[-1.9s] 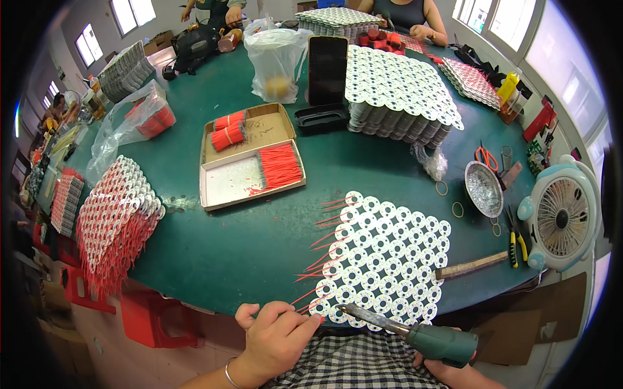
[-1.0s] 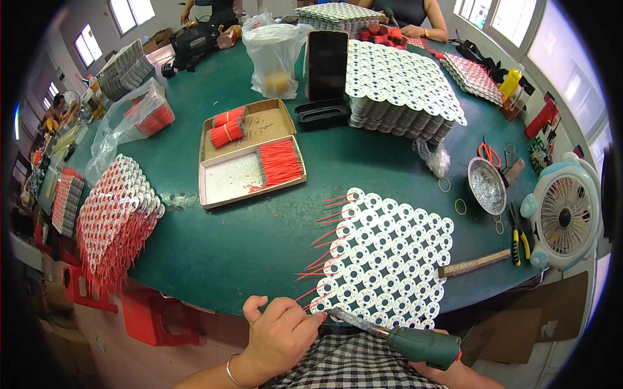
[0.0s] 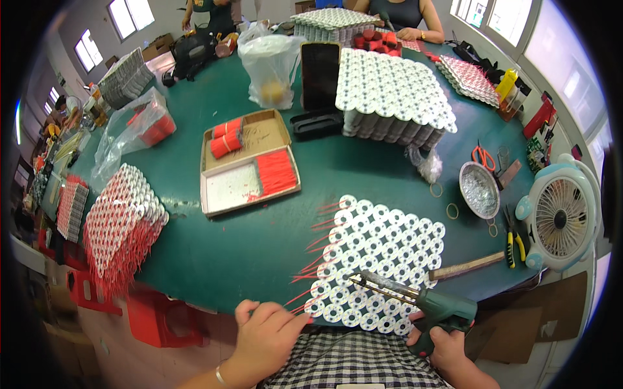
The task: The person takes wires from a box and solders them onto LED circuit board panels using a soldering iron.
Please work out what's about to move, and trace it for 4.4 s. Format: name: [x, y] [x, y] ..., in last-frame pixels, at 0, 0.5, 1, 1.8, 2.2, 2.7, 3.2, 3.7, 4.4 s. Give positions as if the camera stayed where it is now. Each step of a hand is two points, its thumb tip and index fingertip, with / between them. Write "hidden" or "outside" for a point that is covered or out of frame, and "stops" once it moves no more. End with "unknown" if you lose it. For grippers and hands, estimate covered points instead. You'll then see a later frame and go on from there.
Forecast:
green soldering gun: [436, 305] [501, 209] [446, 240] [421, 253] [453, 232] [449, 252] [431, 256] [425, 257] [431, 265]
small bunch of red wires: [310, 320] [356, 222] [359, 213] [359, 215] [355, 214] [358, 218] [361, 220] [362, 219] [353, 228]
left hand: [296, 327]/[301, 320] [347, 229]/[352, 222] [352, 219]/[352, 218] [350, 222]/[355, 218] [344, 221]/[349, 217] [349, 225]/[356, 221] [354, 227]/[357, 224] [353, 226]/[357, 222] [344, 235]/[348, 233]
right hand: [434, 330]/[425, 306] [510, 241]/[490, 226] [449, 258]/[443, 244] [426, 276]/[430, 255] [453, 253]/[446, 236] [448, 272]/[445, 256] [432, 277]/[437, 258] [428, 282]/[437, 255] [431, 285]/[436, 269]

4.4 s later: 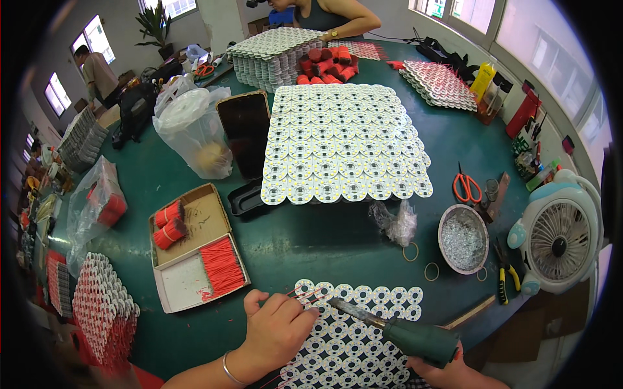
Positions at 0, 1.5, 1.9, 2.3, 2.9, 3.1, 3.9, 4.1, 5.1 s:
green soldering gun: [408, 336] [423, 345] [409, 350] [403, 350] [433, 334] [421, 354] [399, 362] [411, 362] [407, 368]
small bunch of red wires: [317, 309] [316, 319] [324, 316] [325, 314] [322, 317] [319, 329] [319, 324] [315, 325] [323, 331]
left hand: [308, 318]/[312, 316] [304, 328]/[309, 324] [313, 324]/[319, 322] [313, 321]/[318, 321] [313, 323]/[318, 321] [308, 335]/[312, 333] [308, 334]/[313, 329] [307, 333]/[313, 329] [310, 339]/[318, 337]
right hand: [408, 358]/[414, 339] [417, 365]/[412, 355] [405, 369]/[411, 348] [401, 368]/[407, 348] [422, 361]/[414, 347] [411, 374]/[408, 355] [394, 381]/[405, 351] [390, 382]/[396, 357] [397, 385]/[406, 363]

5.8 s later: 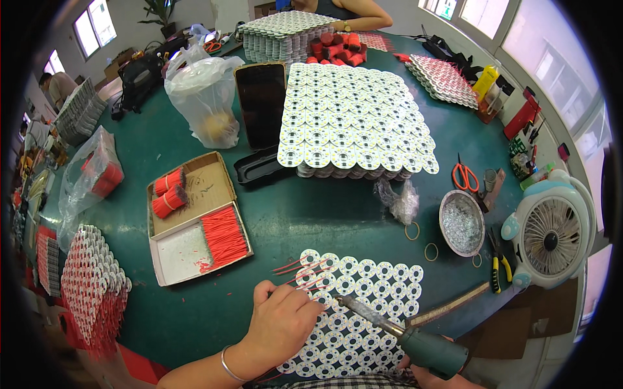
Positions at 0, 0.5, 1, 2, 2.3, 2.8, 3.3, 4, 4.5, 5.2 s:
green soldering gun: [422, 347] [405, 351] [396, 354] [403, 356] [402, 356] [401, 356] [410, 348] [424, 323] [411, 359] [393, 367]
small bunch of red wires: [323, 306] [313, 315] [311, 316] [317, 324] [317, 324] [318, 323] [318, 324] [259, 332] [308, 336] [308, 332]
left hand: [311, 313]/[317, 312] [301, 324]/[308, 321] [300, 325]/[306, 321] [309, 332]/[313, 329] [308, 333]/[312, 330] [307, 334]/[313, 329] [308, 333]/[314, 330] [254, 336]/[255, 334] [298, 343]/[306, 339] [297, 342]/[304, 337]
right hand: [398, 362]/[398, 346] [396, 368]/[398, 353] [389, 371]/[398, 344] [396, 372]/[400, 357] [395, 373]/[398, 357] [394, 374]/[398, 357] [402, 369]/[403, 349] [419, 352]/[413, 324] [399, 377]/[400, 361] [386, 383]/[398, 356]

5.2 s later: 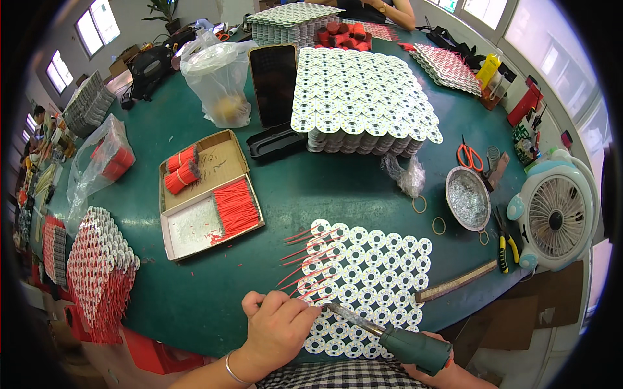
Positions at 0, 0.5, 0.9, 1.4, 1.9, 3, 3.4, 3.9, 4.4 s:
green soldering gun: [404, 346] [418, 346] [408, 347] [411, 345] [458, 292] [424, 287] [443, 304] [446, 318] [446, 316]
yellow and black pliers: [505, 240] [505, 240] [505, 240] [505, 240] [505, 240] [507, 242] [549, 254] [560, 282] [565, 271]
left hand: [308, 317]/[315, 312] [309, 318]/[316, 315] [312, 323]/[319, 320] [312, 323]/[317, 318] [337, 342]/[341, 323] [387, 341]/[383, 309] [389, 343]/[399, 314] [387, 352]/[402, 326] [387, 349]/[405, 322]
right hand: [397, 363]/[409, 335] [405, 362]/[413, 343] [401, 370]/[413, 337] [408, 364]/[407, 341] [451, 322]/[437, 291] [502, 250]/[503, 251] [546, 266]/[540, 266] [544, 305]/[553, 286] [550, 293]/[556, 270]

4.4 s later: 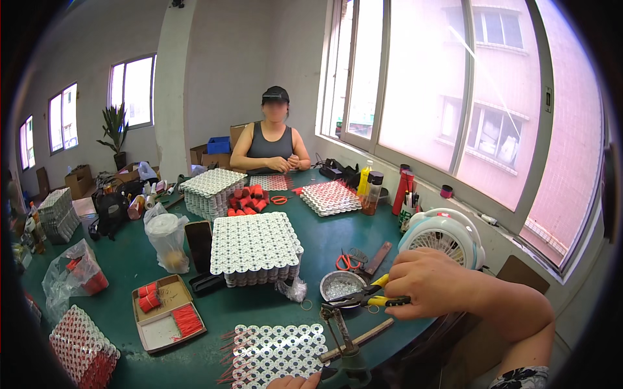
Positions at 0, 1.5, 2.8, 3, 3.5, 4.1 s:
green soldering gun: [352, 365] [329, 349] hidden hidden hidden [392, 340]
yellow and black pliers: [376, 294] [403, 294] hidden hidden [399, 301] [399, 301]
left hand: outside/[316, 374] outside/[302, 371] unknown
right hand: [392, 311]/[395, 297] [405, 301]/[409, 308] [401, 345]/[389, 349] [406, 344]/[401, 340] [521, 270]/[512, 260] [382, 362]/[375, 360]

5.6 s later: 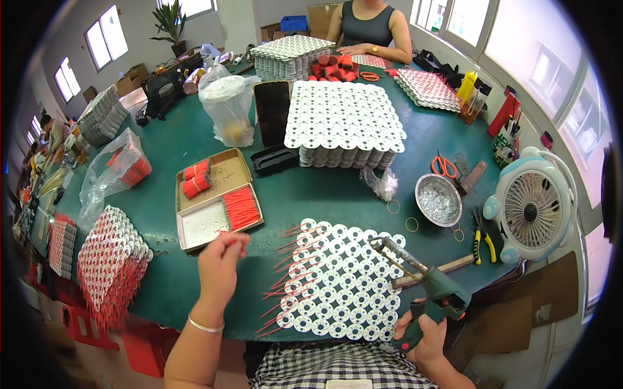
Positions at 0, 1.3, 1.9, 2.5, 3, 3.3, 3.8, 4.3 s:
green soldering gun: [439, 287] [420, 305] [407, 344] [395, 351] [393, 352] [394, 347] [405, 345] [398, 346]
small bunch of red wires: [237, 243] [332, 336] [306, 313] [308, 313] [308, 313] [308, 313] [311, 321] [310, 318]
left hand: [240, 245]/[241, 238] [331, 341]/[337, 335] [295, 320]/[299, 313] [302, 318]/[302, 315] [303, 318]/[302, 315] [300, 318]/[302, 315] [302, 324]/[305, 321] [302, 323]/[305, 320]
right hand: [423, 316]/[419, 302] [402, 338]/[391, 303] [386, 361]/[386, 337] [376, 364]/[379, 344] [372, 366]/[377, 343] [380, 363]/[382, 342] [395, 362]/[393, 344] [383, 359]/[386, 344]

